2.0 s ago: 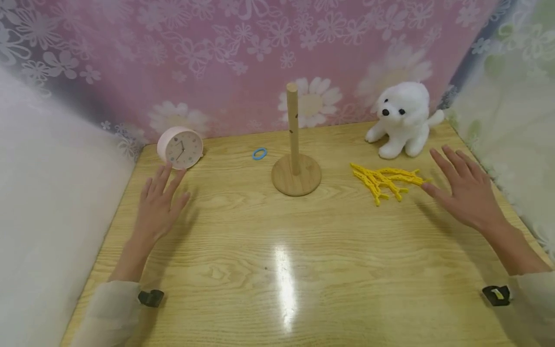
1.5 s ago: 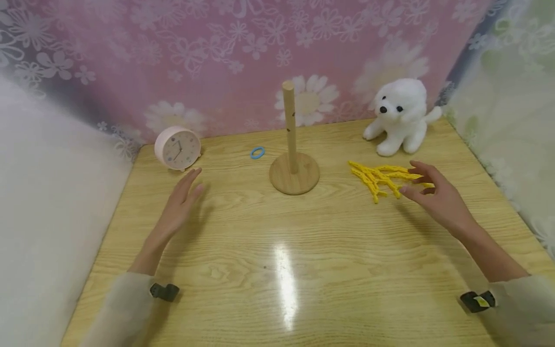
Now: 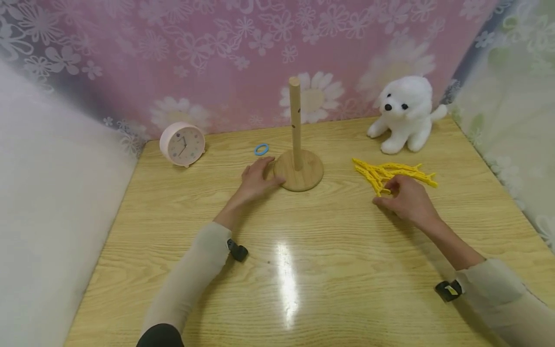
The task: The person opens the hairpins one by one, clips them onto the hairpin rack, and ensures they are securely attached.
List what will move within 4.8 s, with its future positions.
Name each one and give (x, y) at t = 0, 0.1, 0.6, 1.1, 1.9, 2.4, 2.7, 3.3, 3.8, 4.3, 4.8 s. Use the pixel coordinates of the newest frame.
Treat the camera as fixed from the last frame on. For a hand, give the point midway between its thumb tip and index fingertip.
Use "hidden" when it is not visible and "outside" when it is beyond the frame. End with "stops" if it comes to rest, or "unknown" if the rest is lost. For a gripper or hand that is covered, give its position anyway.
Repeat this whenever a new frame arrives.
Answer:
yellow hairpin: (371, 180) (371, 180) (370, 185) (359, 178) (346, 167) (333, 159) (322, 159) (308, 160) (305, 160) stops
right hand: (384, 195) (384, 195) (387, 193) (381, 183) (365, 173) (352, 165) (339, 161) (325, 162) (320, 163) stops

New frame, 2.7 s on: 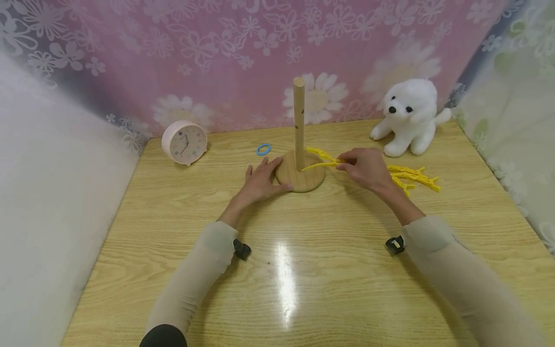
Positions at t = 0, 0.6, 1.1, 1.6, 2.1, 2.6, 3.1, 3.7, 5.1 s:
yellow hairpin: (324, 160) (311, 161) (307, 161) stops
right hand: (342, 163) (328, 163) (322, 164) (323, 163) (323, 164) (322, 162) (323, 161) (339, 161) (385, 180)

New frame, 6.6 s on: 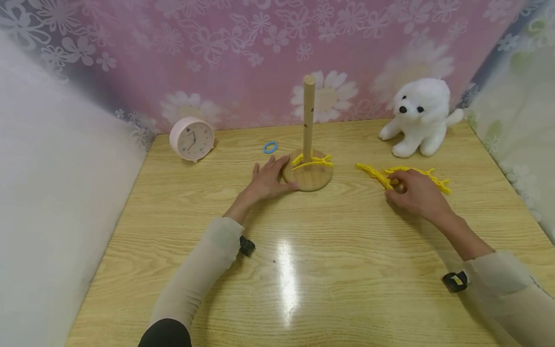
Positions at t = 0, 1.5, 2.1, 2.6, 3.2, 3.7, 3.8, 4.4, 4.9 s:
yellow hairpin: (377, 175) (364, 148) (343, 145) (327, 146) (314, 146) (312, 147) stops
right hand: (392, 185) (384, 156) (364, 150) (349, 146) (335, 146) (334, 147) (334, 148) (333, 147) (330, 149)

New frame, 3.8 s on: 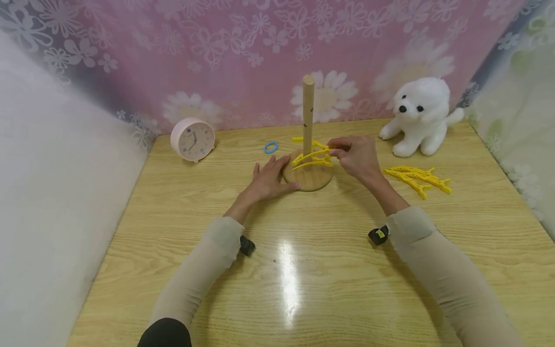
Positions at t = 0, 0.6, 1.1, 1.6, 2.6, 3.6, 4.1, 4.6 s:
right hand: (334, 148) (333, 147) (330, 149) (330, 152) (342, 148) (397, 166) (416, 178) (424, 190)

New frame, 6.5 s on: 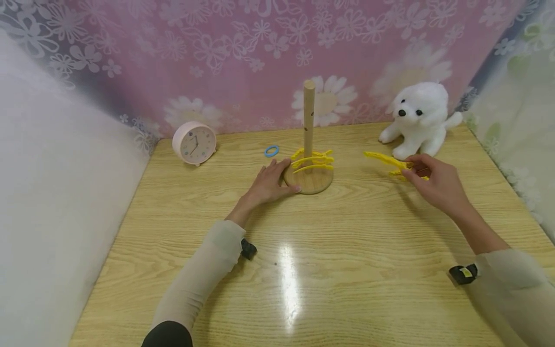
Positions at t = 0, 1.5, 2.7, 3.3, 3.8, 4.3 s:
yellow hairpin: (387, 160) (343, 144) (314, 144) stops
right hand: (407, 167) (365, 145) (338, 143) (331, 144) stops

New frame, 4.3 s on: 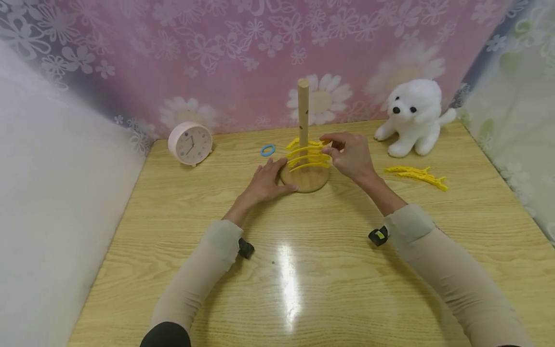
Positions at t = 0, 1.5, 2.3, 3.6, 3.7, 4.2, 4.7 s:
yellow hairpin: (426, 178) (426, 178) (426, 178) (426, 178) (426, 178) (416, 174) (397, 161)
right hand: (326, 144) (348, 148) (399, 171) (438, 184) (437, 185) (437, 178) (419, 166)

